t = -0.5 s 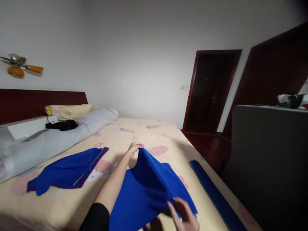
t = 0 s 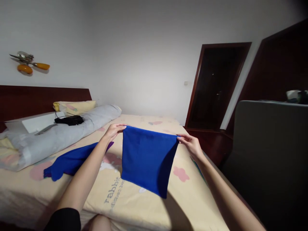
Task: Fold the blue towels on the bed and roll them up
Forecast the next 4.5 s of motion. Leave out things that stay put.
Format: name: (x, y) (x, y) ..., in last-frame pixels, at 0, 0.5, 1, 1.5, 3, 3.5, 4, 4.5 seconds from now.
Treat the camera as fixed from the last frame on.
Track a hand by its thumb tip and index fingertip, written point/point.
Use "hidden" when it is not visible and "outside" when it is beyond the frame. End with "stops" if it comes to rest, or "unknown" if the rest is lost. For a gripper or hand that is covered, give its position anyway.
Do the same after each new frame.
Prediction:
blue towel: (147, 160) (150, 155) (148, 154) (148, 153) (150, 179) (150, 177) stops
left hand: (126, 128)/(126, 126) (126, 128)/(125, 127) (124, 127)/(122, 130) (128, 124)/(125, 127) (121, 206)/(122, 206) (149, 199)/(151, 185) (134, 193)/(134, 181) (143, 181)/(142, 172)
right hand: (177, 138)/(177, 135) (177, 130)/(177, 130) (176, 129)/(177, 132) (170, 125)/(172, 129) (180, 210)/(179, 210) (149, 199)/(147, 186) (164, 195)/(168, 183) (153, 183)/(154, 174)

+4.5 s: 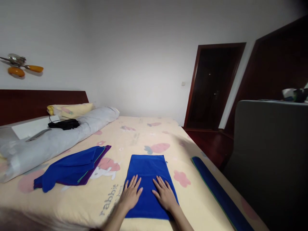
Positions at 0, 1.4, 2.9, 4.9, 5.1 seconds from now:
left hand: (142, 188)/(141, 178) (133, 164)/(133, 160) (136, 162)/(135, 155) unknown
right hand: (152, 190)/(153, 179) (160, 165)/(162, 161) (160, 163)/(161, 157) unknown

